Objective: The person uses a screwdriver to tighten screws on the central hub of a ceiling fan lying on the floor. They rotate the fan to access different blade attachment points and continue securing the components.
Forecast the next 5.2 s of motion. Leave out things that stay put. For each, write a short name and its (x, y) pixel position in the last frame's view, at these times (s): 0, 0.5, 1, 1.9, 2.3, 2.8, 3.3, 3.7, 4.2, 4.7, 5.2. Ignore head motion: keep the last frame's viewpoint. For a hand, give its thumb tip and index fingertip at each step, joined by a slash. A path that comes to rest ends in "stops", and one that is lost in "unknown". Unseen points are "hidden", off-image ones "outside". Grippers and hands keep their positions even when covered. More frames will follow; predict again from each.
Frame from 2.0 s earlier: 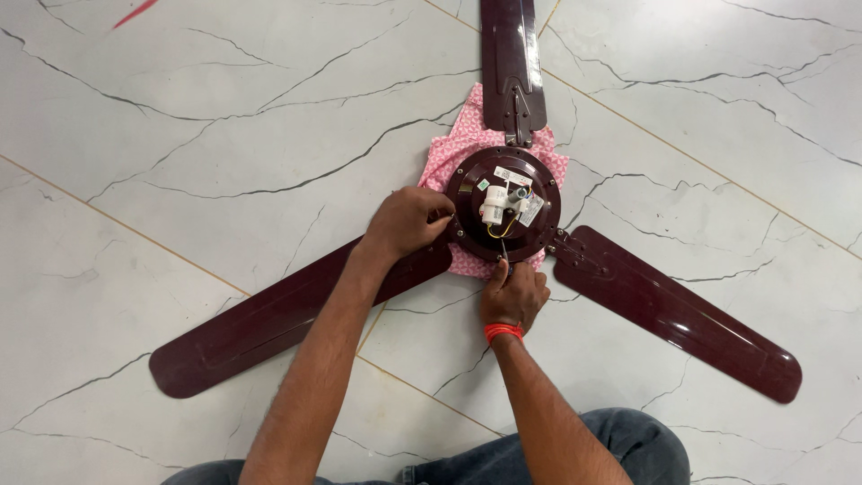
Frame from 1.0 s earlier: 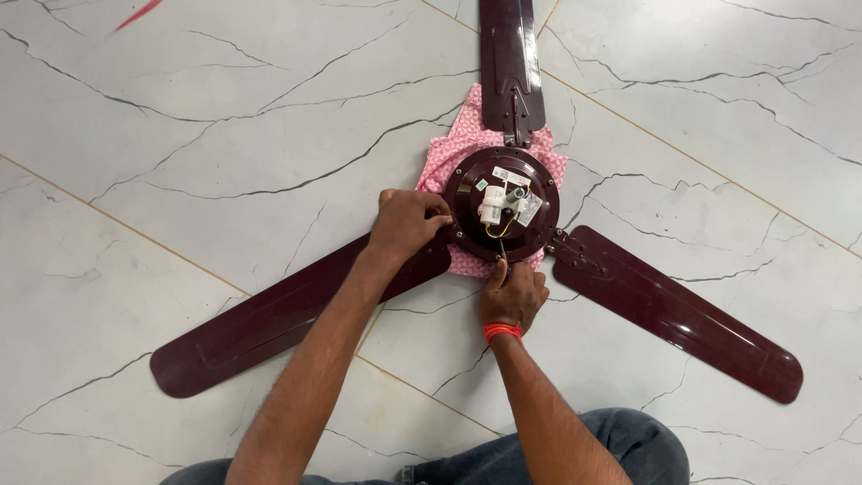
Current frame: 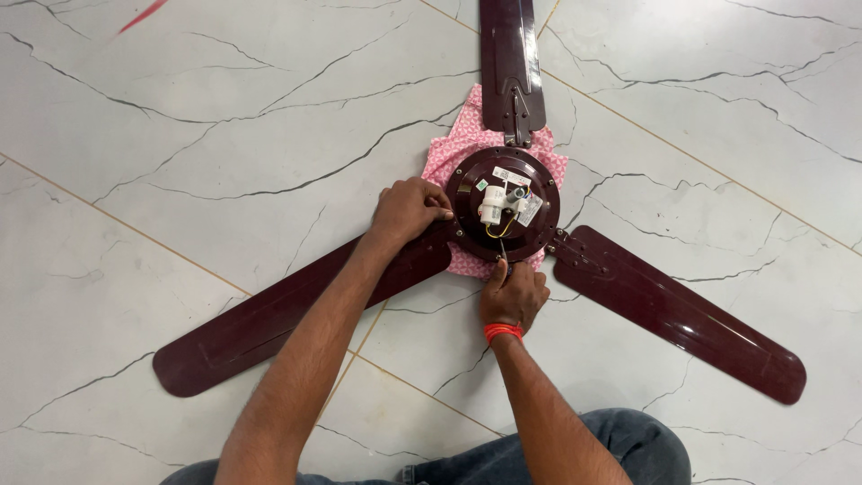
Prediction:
maroon fan blade: (282, 314) (282, 314) (293, 306) (292, 304) (291, 306) (286, 288) (287, 281) (293, 302) stops
left hand: (449, 217)/(445, 212) (456, 217)/(444, 211) (464, 250)/(456, 229) (458, 235)/(456, 231) (440, 280)/(459, 229) (416, 280)/(455, 234) (414, 278)/(456, 233) (426, 283)/(459, 233) stops

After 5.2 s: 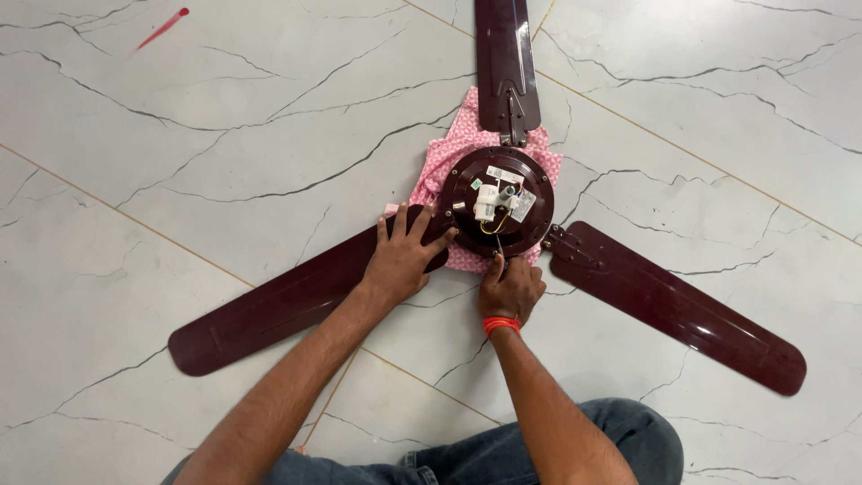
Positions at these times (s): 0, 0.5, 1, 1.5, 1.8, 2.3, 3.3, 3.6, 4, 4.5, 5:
maroon fan blade: (300, 295) (305, 303) (308, 306) (304, 307) (307, 314) (288, 297) (313, 316) (312, 318) (308, 316) (308, 317) (299, 319)
left hand: (427, 276)/(454, 230) (459, 234)/(452, 230) (462, 258)/(457, 236) (422, 283)/(457, 234) (423, 284)/(457, 232) (413, 280)/(456, 235) (456, 239)/(451, 225) (458, 237)/(451, 233) stops

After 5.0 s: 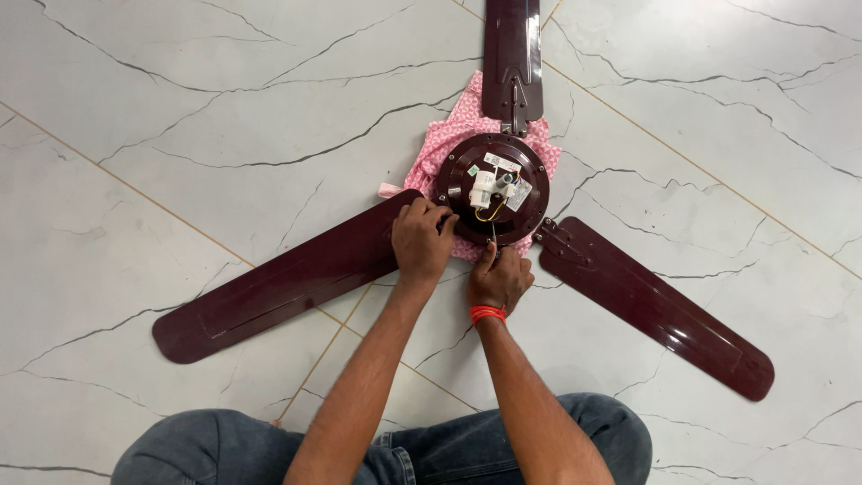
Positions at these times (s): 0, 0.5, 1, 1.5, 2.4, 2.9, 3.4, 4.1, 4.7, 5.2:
maroon fan blade: (291, 280) (292, 282) (282, 279) (274, 279) (289, 269) (320, 251) stops
small screwdriver with red cap: (493, 238) (491, 236) (489, 232) (489, 229) (494, 228) (487, 262) (491, 277) (494, 276) (507, 278) (504, 214)
left hand: (456, 218)/(449, 213) (433, 270)/(403, 201) (361, 290)/(360, 216) (352, 280)/(361, 213) (362, 280)/(368, 210) (444, 302)/(445, 235) (470, 329)/(466, 237) (476, 342)/(473, 247) (475, 338)/(472, 243) (473, 334)/(468, 238)
right hand: (491, 242)/(490, 257) (489, 240)/(490, 255) (483, 237)/(485, 248) (484, 231)/(486, 245) (489, 233)/(490, 244) (482, 264)/(491, 265) (491, 285)/(499, 283) (490, 289)/(501, 286) (497, 286)/(512, 247) (508, 222)/(507, 223)

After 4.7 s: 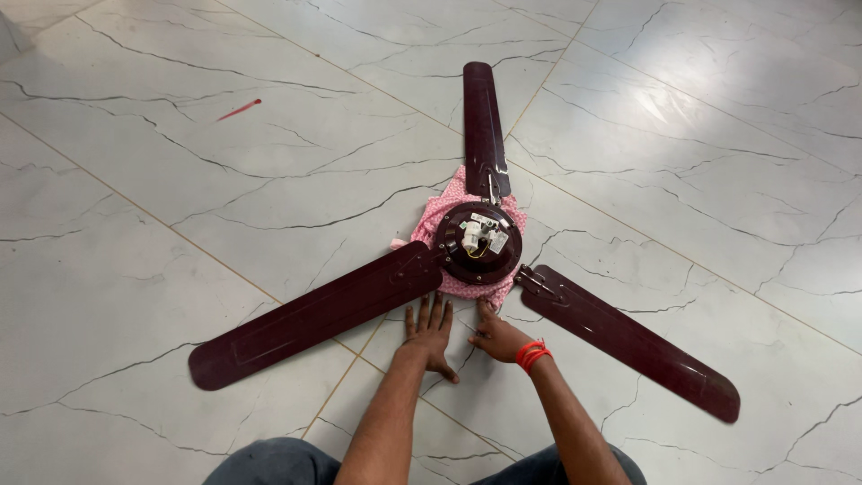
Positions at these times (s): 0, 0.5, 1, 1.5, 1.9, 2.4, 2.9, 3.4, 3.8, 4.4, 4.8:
maroon fan blade: (319, 314) (319, 314) (319, 314) (319, 314) (314, 317) (310, 321) (301, 321) stops
small screwdriver with red cap: (477, 333) (472, 265) (454, 243) (458, 227) (456, 230) (452, 232) (448, 231) stops
left hand: (453, 386)/(447, 301) (452, 379)/(444, 295) (444, 300)/(444, 263) (400, 307)/(395, 247) (392, 310)/(386, 244) (373, 309)/(387, 250) (369, 297)/(389, 248) (371, 299)/(389, 248) stops
right hand: (469, 338)/(479, 309) (476, 268)/(475, 274) (454, 247)/(459, 239) (457, 231)/(466, 218) (458, 233)/(467, 213) (455, 235)/(462, 212) (448, 236)/(450, 220) (444, 235)/(442, 214) (446, 236)/(446, 220) (448, 232)/(449, 212) (445, 235)/(449, 209)

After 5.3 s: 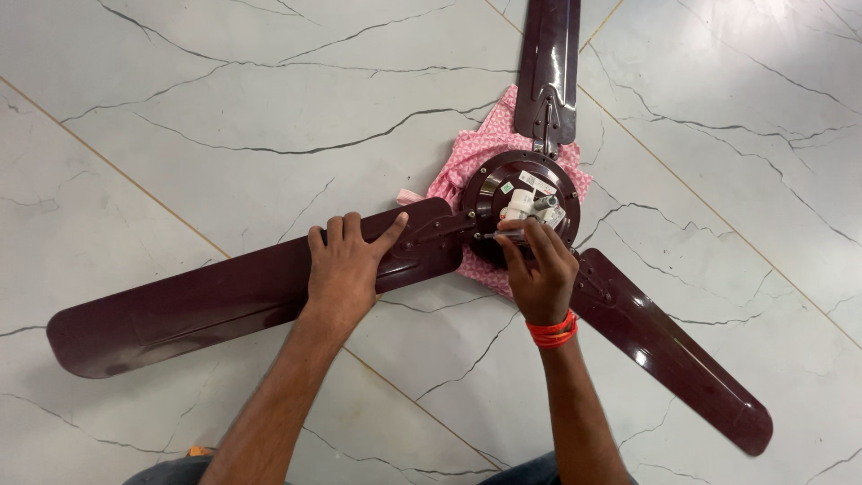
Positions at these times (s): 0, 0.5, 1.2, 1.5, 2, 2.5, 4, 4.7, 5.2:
small screwdriver with red cap: (509, 234) (504, 237) (510, 223) (508, 223) (501, 227) (503, 227) (499, 230) (496, 220) (577, 253)
left hand: (376, 290)/(402, 218) (371, 290)/(404, 219) (378, 294)/(403, 220) (377, 292)/(404, 220) (362, 279)/(405, 218) (356, 276)/(405, 220) (357, 278)/(405, 220) (360, 278)/(407, 221) (365, 278)/(406, 218)
right hand: (501, 235)/(512, 218) (495, 241)/(507, 220) (514, 231)/(535, 201) (514, 230)/(540, 199) (503, 238)/(519, 214) (505, 237)/(525, 209) (493, 235)/(509, 214) (491, 225)/(508, 192) (579, 252)/(625, 232)

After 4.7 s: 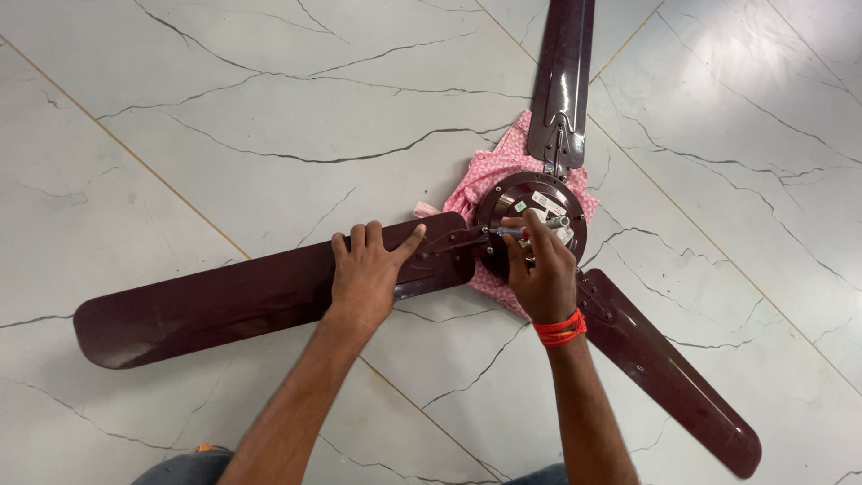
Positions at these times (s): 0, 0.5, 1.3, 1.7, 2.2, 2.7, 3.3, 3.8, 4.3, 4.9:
maroon fan blade: (280, 292) (288, 286) (302, 285) stops
small screwdriver with red cap: (510, 232) (587, 266) (688, 274) (616, 297) (566, 283) (562, 282) (565, 282) (557, 279) (566, 277) (647, 284)
left hand: (372, 283)/(420, 229) (376, 283)/(420, 227) (425, 298)/(442, 230) (505, 326)/(525, 294) (525, 324)/(534, 282) (524, 323)/(531, 284) (520, 319)/(532, 282) (520, 320)/(534, 283) (520, 321)/(528, 286) (518, 316)/(548, 295)
right hand: (505, 236)/(523, 205) (588, 266)/(634, 248) (683, 273)/(736, 273) (609, 287)/(614, 287) (550, 288)/(567, 279) (555, 284)/(569, 285) (553, 278)/(575, 289) (546, 276)/(566, 284) (547, 277)/(568, 278) (636, 278)/(633, 276)

